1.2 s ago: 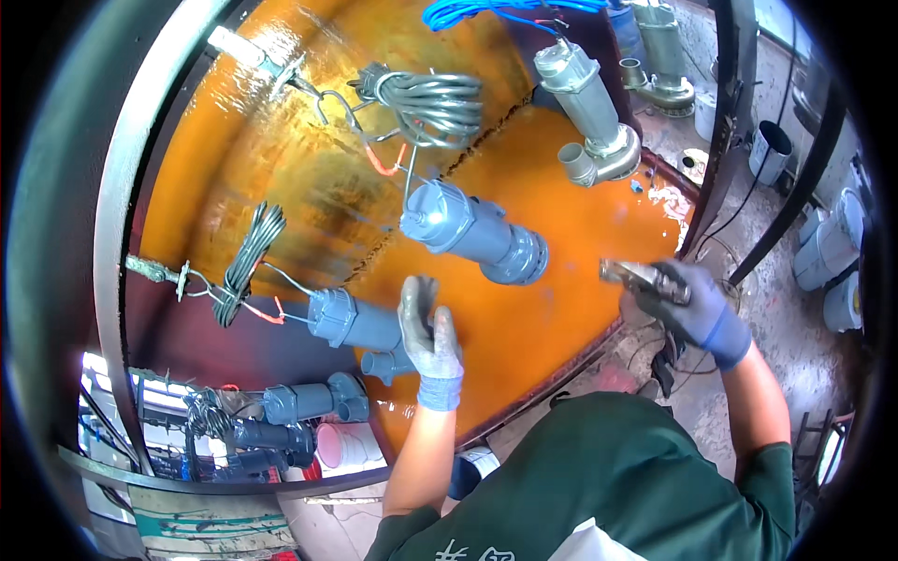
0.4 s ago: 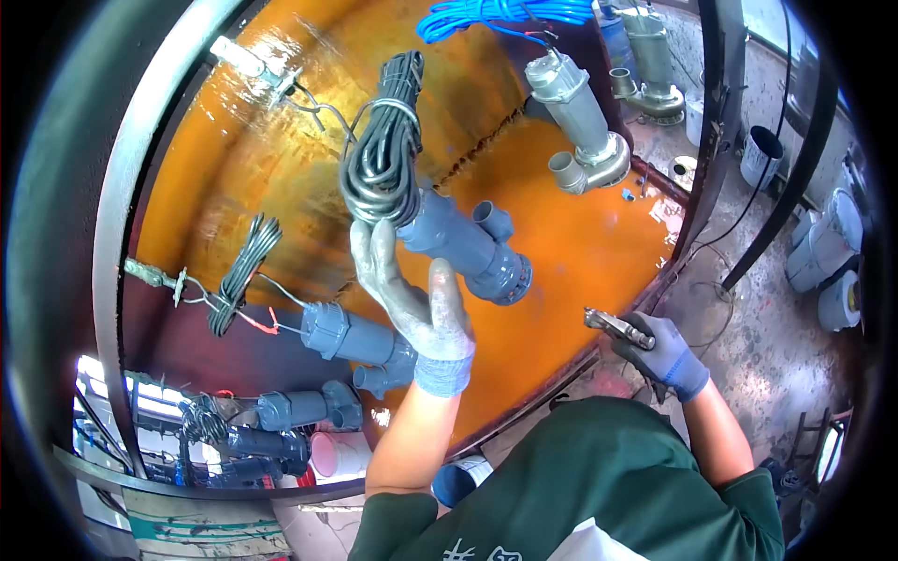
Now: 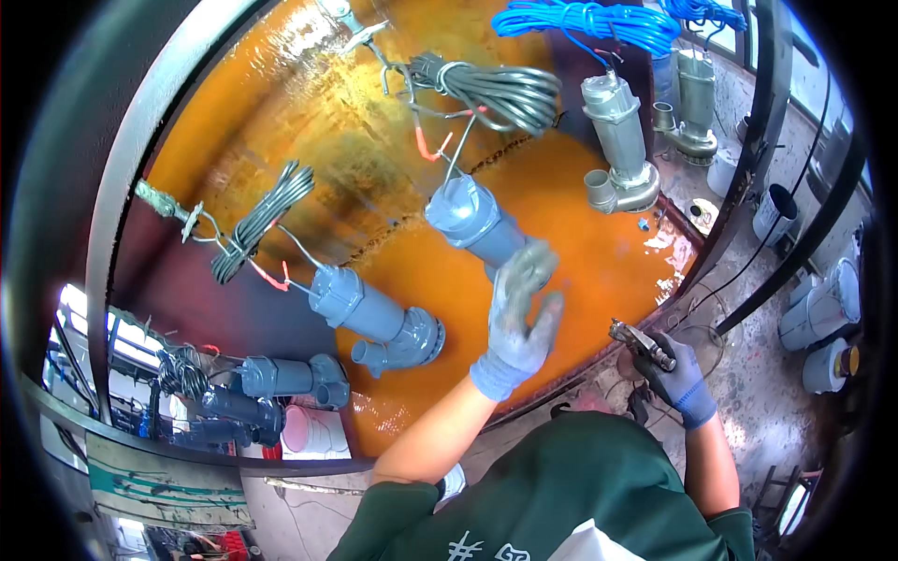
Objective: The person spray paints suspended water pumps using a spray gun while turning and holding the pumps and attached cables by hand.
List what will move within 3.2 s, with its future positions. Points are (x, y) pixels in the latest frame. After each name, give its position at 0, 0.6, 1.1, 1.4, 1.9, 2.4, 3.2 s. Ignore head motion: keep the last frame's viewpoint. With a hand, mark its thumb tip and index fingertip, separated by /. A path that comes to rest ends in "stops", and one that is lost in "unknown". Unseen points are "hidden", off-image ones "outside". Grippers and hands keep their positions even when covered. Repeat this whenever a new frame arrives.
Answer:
metal spray gun: (640, 345) (626, 358) (668, 270) (669, 326) (619, 329) (652, 313) (594, 387)
blue-grey water pump: (477, 224) (501, 227) stops
left hand: (551, 300)/(545, 261) (475, 455)/(476, 454) (484, 452)/(485, 452) (490, 460)/(491, 460) (484, 458)/(485, 458) (471, 474)/(474, 478) (467, 472)/(468, 473)
right hand: (639, 363)/(643, 341) (639, 377)/(638, 341) (673, 313)/(681, 286) (671, 338)/(674, 324) (621, 345)/(622, 326) (644, 331)/(646, 324) (601, 397)/(603, 380)

